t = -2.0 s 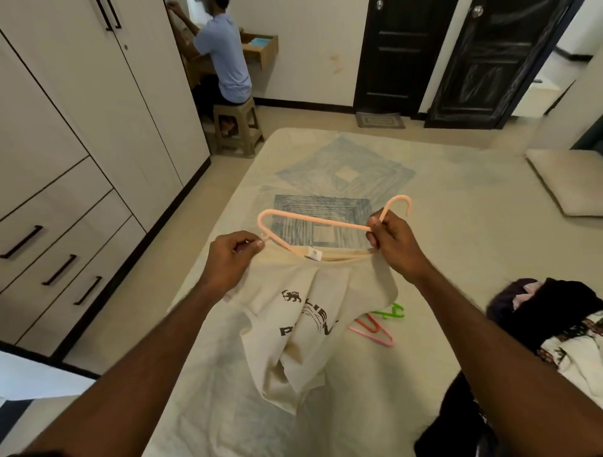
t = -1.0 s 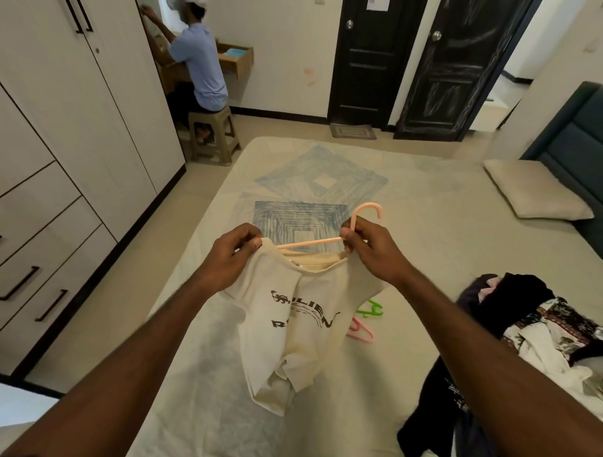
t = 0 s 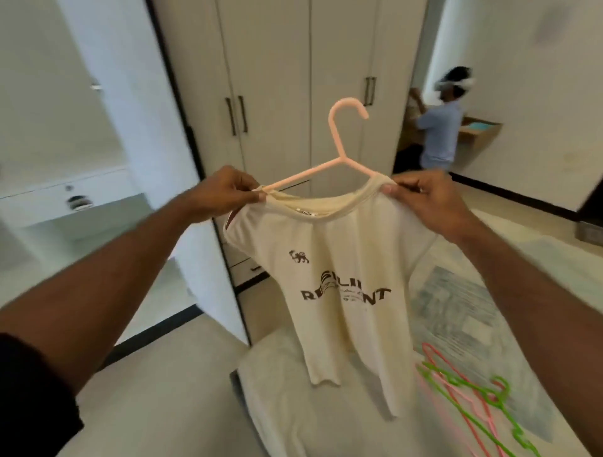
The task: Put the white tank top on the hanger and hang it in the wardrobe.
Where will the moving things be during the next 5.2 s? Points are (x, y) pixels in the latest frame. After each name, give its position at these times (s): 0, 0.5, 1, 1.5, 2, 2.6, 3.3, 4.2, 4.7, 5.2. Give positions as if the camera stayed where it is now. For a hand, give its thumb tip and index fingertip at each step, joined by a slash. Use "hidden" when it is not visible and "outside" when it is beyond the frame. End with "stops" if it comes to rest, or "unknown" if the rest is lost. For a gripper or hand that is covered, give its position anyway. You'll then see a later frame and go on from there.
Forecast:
cream tank top with RESILIENT print: (341, 283) (166, 286) (57, 291) (50, 220) (3, 141) outside outside outside outside outside
peach plastic hanger: (342, 161) (117, 148) outside outside outside outside outside outside outside outside
left hand: (267, 198)/(260, 202) (57, 193)/(61, 193) outside outside outside outside outside outside outside outside
right hand: (384, 189)/(379, 187) (181, 164)/(174, 162) (56, 162)/(56, 163) (12, 111)/(19, 104) outside outside outside outside outside outside

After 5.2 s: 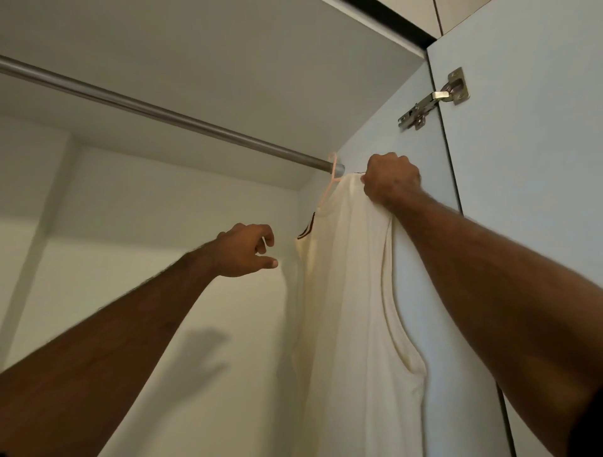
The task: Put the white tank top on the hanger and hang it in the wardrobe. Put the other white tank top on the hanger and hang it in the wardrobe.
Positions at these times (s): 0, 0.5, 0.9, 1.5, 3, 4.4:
cream tank top with RESILIENT print: (351, 325) (357, 341) (343, 395) (343, 395) hidden hidden
peach plastic hanger: (333, 180) (335, 191) (326, 196) hidden hidden hidden
left hand: (278, 263)/(271, 247) (294, 272)/(286, 260) (318, 296)/(300, 298) unknown
right hand: (370, 174)/(376, 168) (366, 190)/(377, 176) (376, 258)/(413, 268) unknown

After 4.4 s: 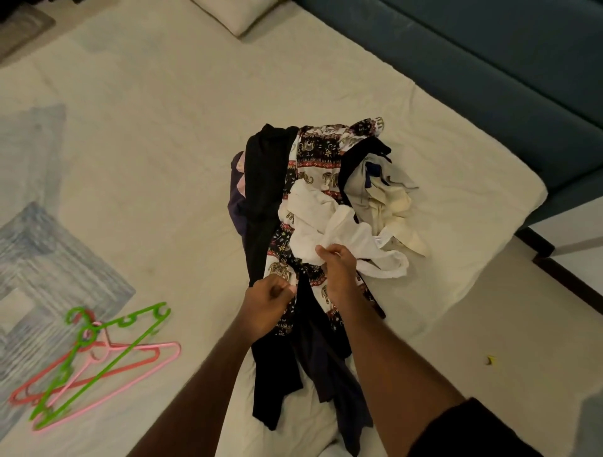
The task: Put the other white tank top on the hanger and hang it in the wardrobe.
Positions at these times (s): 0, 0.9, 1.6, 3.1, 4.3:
white tank top with mountain print: (334, 231) outside outside outside outside
green plastic hanger: (96, 353) (96, 353) (96, 353) (96, 353) (83, 353)
left hand: (293, 286)/(290, 295) outside/(151, 441) outside outside outside
right hand: (316, 250)/(322, 247) (230, 434)/(245, 410) (209, 452)/(225, 451) outside (111, 337)/(107, 324)

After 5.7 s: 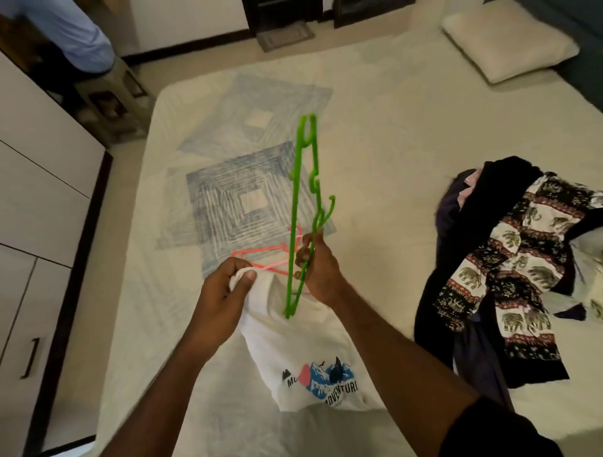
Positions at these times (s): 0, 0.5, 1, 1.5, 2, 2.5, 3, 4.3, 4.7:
white tank top with mountain print: (306, 353) (273, 343) (276, 367) (267, 380) (285, 407) (300, 396) (313, 374) (320, 341) (313, 337)
green plastic hanger: (306, 217) (295, 263) (332, 259) (364, 268) (353, 278) (328, 259) (298, 221) (338, 196) (349, 187)
left hand: (253, 270)/(255, 280) (103, 264)/(118, 272) (125, 282)/(135, 290) (105, 269)/(105, 281) (166, 297)/(182, 298) (220, 281)/(213, 285) (187, 259)/(192, 271) (201, 232)/(208, 239) (180, 179)/(188, 182)
right hand: (317, 227)/(304, 244) (312, 272)/(304, 278) (346, 254)/(361, 269) (381, 266)/(388, 283) (367, 268)/(375, 291) (345, 267)/(358, 278) (435, 259)/(426, 235) (420, 214)/(422, 217) (430, 209)/(430, 210)

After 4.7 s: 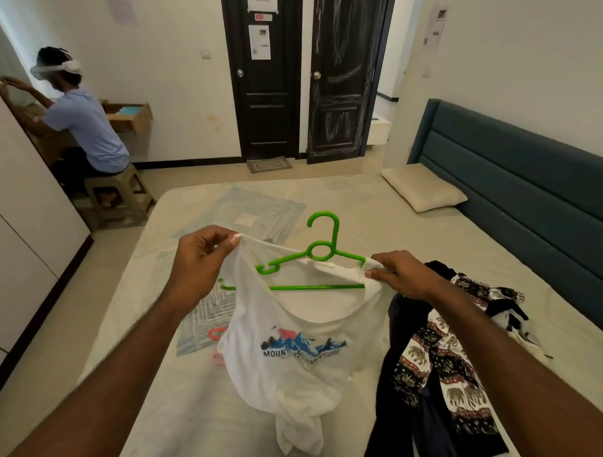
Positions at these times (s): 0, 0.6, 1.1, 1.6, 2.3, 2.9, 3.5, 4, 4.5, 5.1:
white tank top with mountain print: (297, 349) (313, 348) (313, 359) (305, 368) (309, 375) (285, 377) outside hidden hidden hidden
green plastic hanger: (320, 257) (329, 248) (331, 275) (324, 289) (325, 299) (275, 311) outside hidden hidden hidden
left hand: (236, 240)/(240, 242) (278, 259)/(278, 255) (276, 281)/(262, 299) (311, 298)/(316, 303) (325, 297)/(328, 290) (199, 370)/(210, 341) unknown
right hand: (366, 272)/(367, 274) (376, 261)/(378, 266) (382, 282)/(380, 283) (375, 292)/(370, 288) (376, 299)/(373, 294) (330, 311)/(330, 310) outside unknown

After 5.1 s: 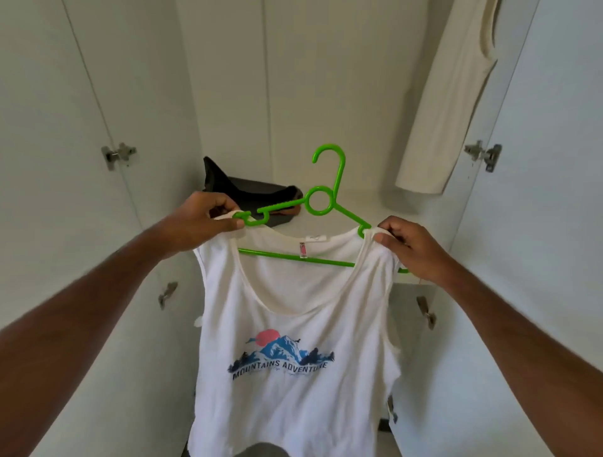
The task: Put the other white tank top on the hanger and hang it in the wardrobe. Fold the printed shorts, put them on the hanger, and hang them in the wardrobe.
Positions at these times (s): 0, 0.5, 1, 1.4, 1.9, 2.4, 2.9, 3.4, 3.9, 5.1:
white tank top with mountain print: (292, 349) (323, 282) (316, 235) (318, 197) (356, 131) (404, 82) (431, 37) (445, 47) (422, 85) hidden
green plastic hanger: (318, 209) (331, 165) (324, 129) (329, 84) outside outside outside outside outside hidden
left hand: (240, 221)/(240, 220) (270, 165)/(274, 166) (284, 139)/(286, 139) (291, 96)/(290, 99) (314, 18)/(312, 13) outside outside outside (436, 46)/(429, 51) unknown
right hand: (378, 235)/(377, 242) (377, 180)/(379, 186) (362, 137)/(367, 144) (372, 100)/(382, 112) outside outside outside outside outside unknown

